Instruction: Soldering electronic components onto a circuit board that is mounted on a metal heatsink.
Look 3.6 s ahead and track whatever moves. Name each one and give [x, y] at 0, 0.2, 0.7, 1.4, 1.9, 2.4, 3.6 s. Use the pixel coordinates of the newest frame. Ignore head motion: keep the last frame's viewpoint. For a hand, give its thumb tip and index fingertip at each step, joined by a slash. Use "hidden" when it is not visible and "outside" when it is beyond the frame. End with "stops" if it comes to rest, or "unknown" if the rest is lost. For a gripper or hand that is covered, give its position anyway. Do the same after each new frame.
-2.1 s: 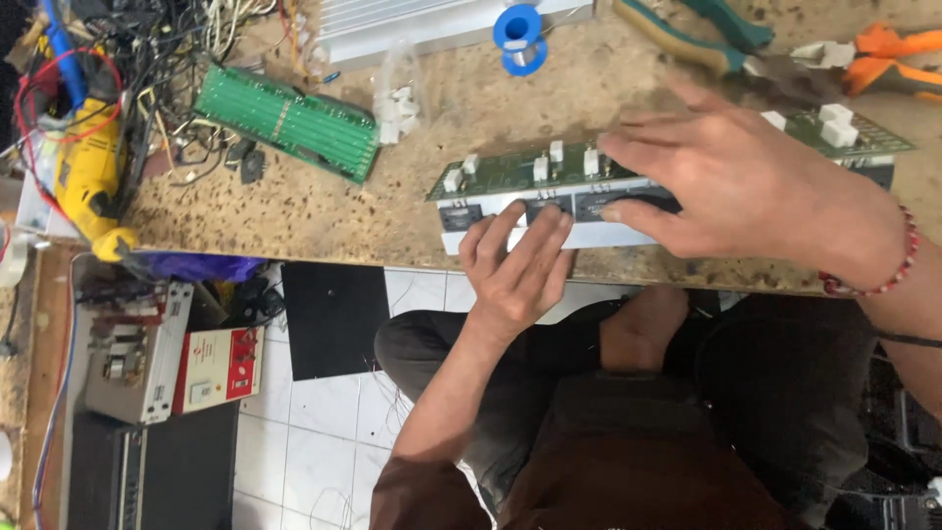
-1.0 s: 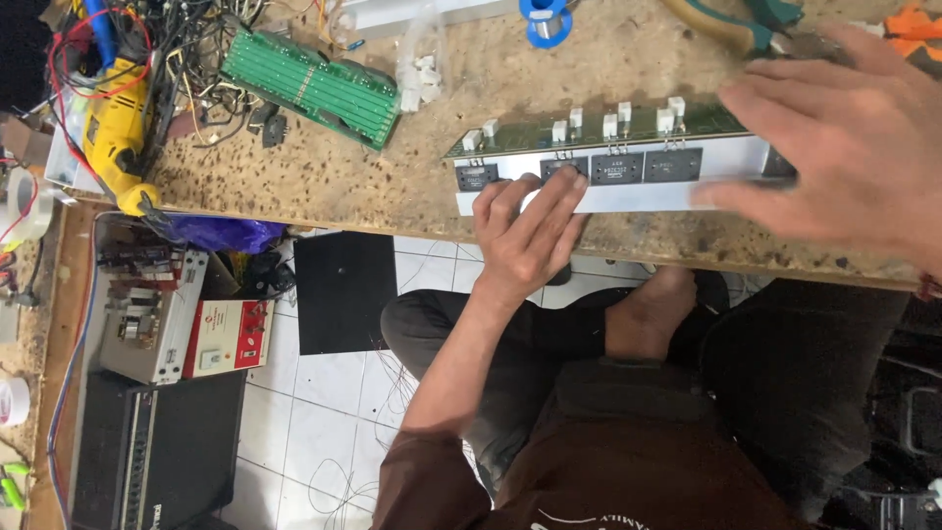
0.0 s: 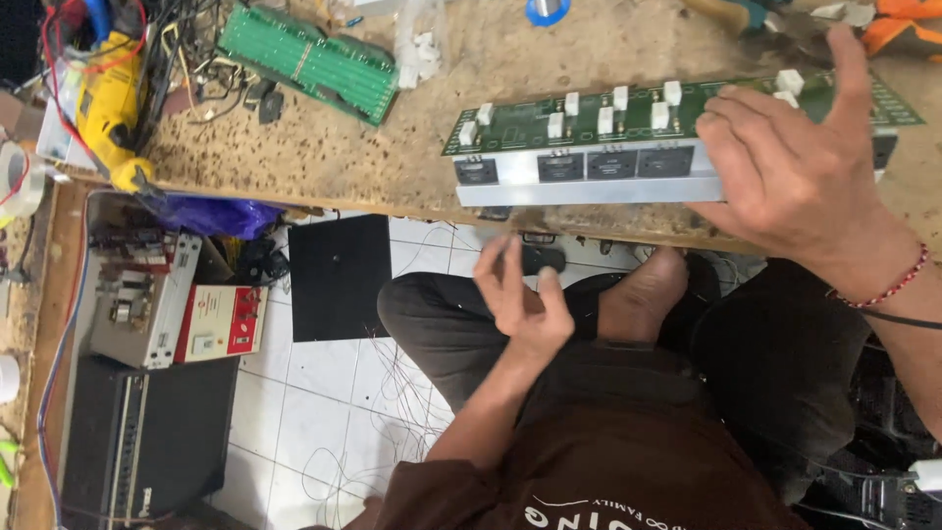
green circuit board mounted on aluminium heatsink: [677, 147] [671, 151] [677, 166] [638, 168] [629, 200] [718, 215] [689, 133]
left hand: [543, 267]/[517, 240] [575, 281]/[552, 237] [603, 174]/[594, 200] [583, 157]/[610, 141] [598, 166]/[650, 143] [620, 182]/[672, 164] [643, 336]/[657, 272]
right hand: [662, 206]/[713, 122] [657, 216]/[716, 130] [684, 162]/[699, 177] [843, 158]/[835, 105] [833, 188]/[895, 95] [730, 253]/[614, 258] [684, 173]/[655, 86]

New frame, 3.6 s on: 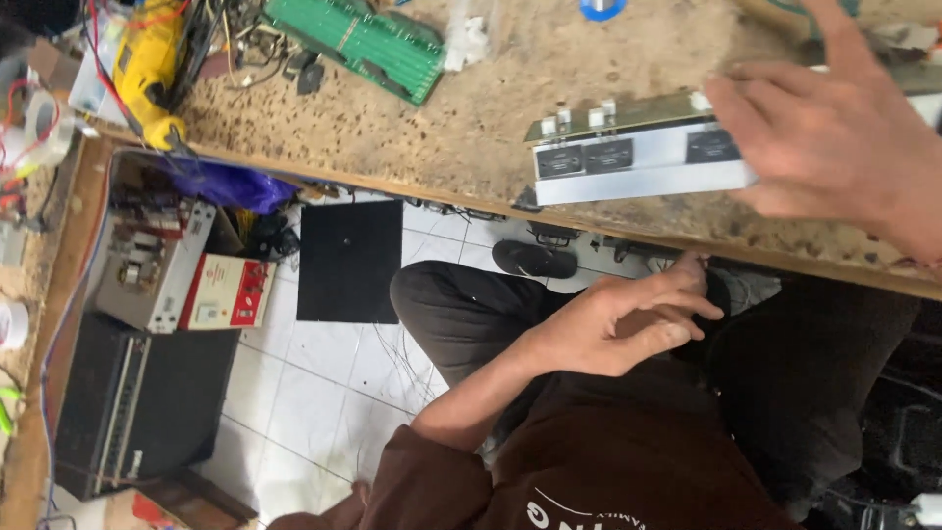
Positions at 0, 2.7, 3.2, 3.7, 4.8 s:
green circuit board mounted on aluminium heatsink: [743, 140] [786, 122] [779, 132] stops
orange-handled soldering iron: hidden [912, 166] hidden hidden [883, 163]
left hand: [679, 335]/[702, 273] [665, 181]/[632, 111] [693, 192]/[673, 123] [709, 183]/[686, 105] [709, 184]/[692, 112]
right hand: [731, 180]/[716, 89] [931, 204]/outside unknown

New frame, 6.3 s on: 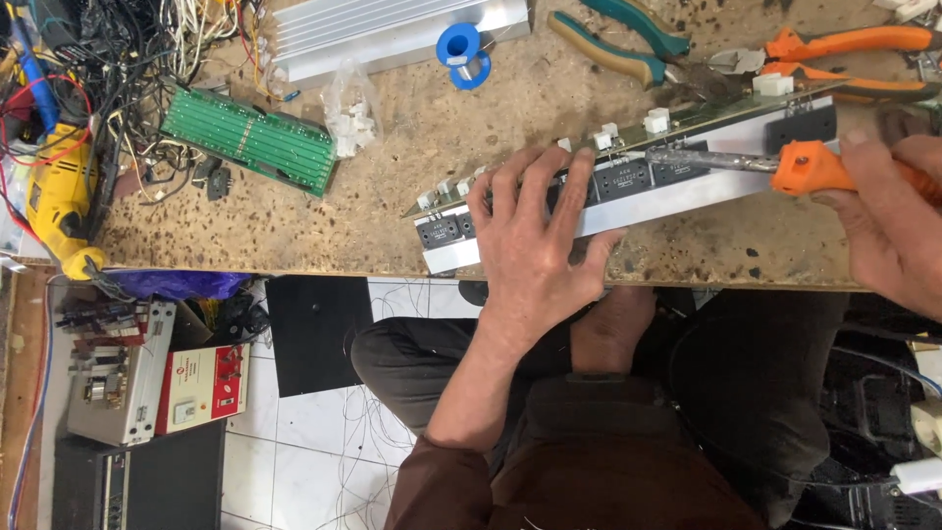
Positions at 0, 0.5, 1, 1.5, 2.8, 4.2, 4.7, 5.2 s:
orange-handled soldering iron: [802, 168] [799, 173] [798, 178] [799, 177] [847, 161] outside outside [941, 153]
left hand: [625, 219]/[587, 152] [620, 222]/[591, 154] [619, 220]/[591, 163] [621, 222]/[593, 162] [633, 219]/[596, 153] [671, 229]/[612, 136] [750, 209]/[700, 103] [759, 187]/[733, 108]
right hand: [823, 194]/[848, 135] [817, 194]/[851, 138] [834, 172]/[849, 189] [822, 194]/[854, 146] [887, 173]/[910, 155] outside outside outside

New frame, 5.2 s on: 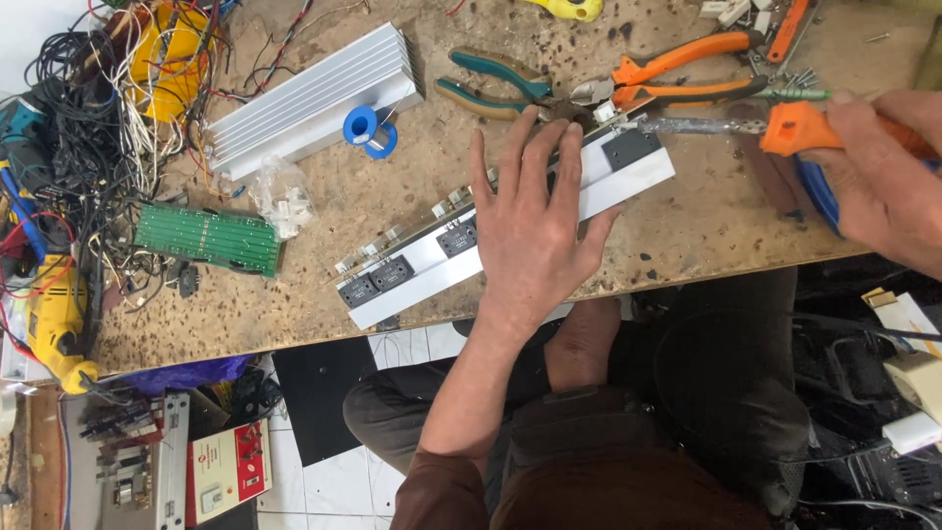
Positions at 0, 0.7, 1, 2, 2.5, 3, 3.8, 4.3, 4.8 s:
orange-handled soldering iron: [792, 128] [807, 91] [808, 88] [802, 147] [824, 118] [845, 91] [822, 88] [827, 85] [823, 102]
left hand: [623, 195]/[573, 135] [631, 184]/[586, 130] stops
right hand: [814, 151]/[835, 98] [853, 76]/[868, 124] [857, 61]/[861, 94] [851, 136]/[885, 184] unknown

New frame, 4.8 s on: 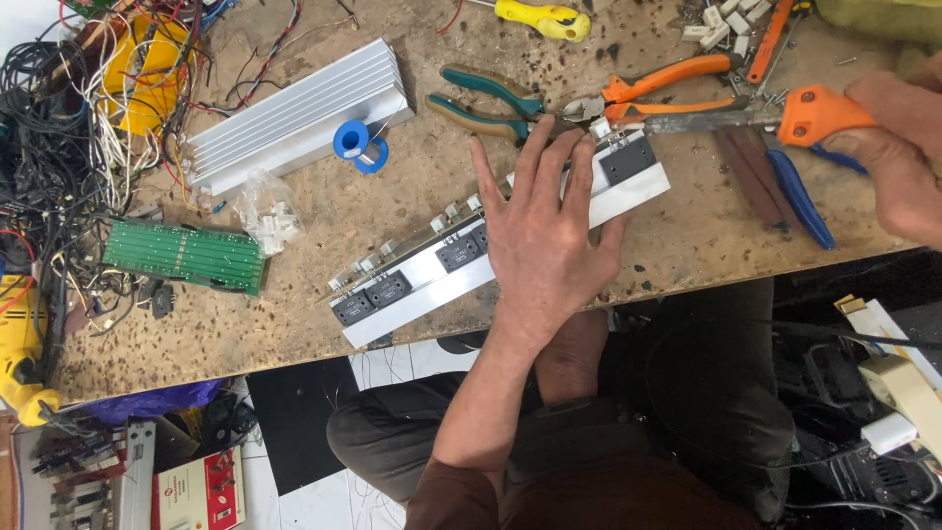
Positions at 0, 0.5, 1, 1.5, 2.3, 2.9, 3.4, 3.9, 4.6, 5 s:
green circuit board mounted on aluminium heatsink: [495, 231] [493, 233] [494, 233] [493, 232] [505, 229] [543, 207] [529, 231] [516, 240] stops
orange-handled soldering iron: [797, 122] [794, 138] [794, 138] [789, 140] [801, 161] [822, 120] [704, 110] [683, 138] [677, 133] [778, 213]
left hand: [621, 210]/[588, 145] [622, 209]/[588, 146] [623, 213]/[590, 146] [619, 212]/[589, 146] [643, 193]/[593, 137] [663, 188]/[608, 127] [649, 206]/[608, 168] [637, 222]/[620, 188] [628, 219]/[614, 186] [640, 215]/[613, 177]

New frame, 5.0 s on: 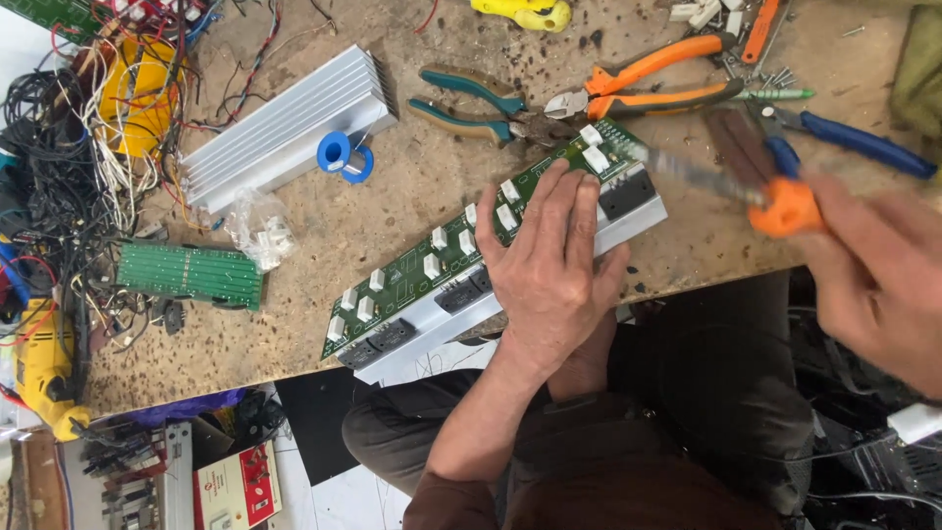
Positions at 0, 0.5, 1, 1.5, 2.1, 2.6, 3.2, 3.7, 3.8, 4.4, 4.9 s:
green circuit board mounted on aluminium heatsink: [490, 259] [500, 257] [499, 263] [501, 263] [511, 264] [515, 264] [503, 264] [501, 251] stops
orange-handled soldering iron: [783, 208] [773, 238] [776, 246] [789, 223] [820, 237] [788, 221] [792, 209] [794, 201] [784, 200] [766, 187] [760, 202]
left hand: [624, 224]/[593, 184] [637, 231]/[596, 182] [616, 227]/[600, 194] [619, 229]/[601, 196] [639, 234]/[602, 185] [640, 235]/[603, 186] [623, 227]/[599, 183] [627, 217]/[581, 161] stops
right hand: [812, 226]/[807, 173] [782, 264]/[801, 205] [820, 274]/[807, 227] [841, 250]/[820, 198] [871, 258]/[865, 214] [826, 245]/[817, 197] [835, 247]/[834, 191] [834, 238]/[836, 180] [829, 237]/[825, 178] [806, 224]/[808, 165] [810, 235]/[803, 167]

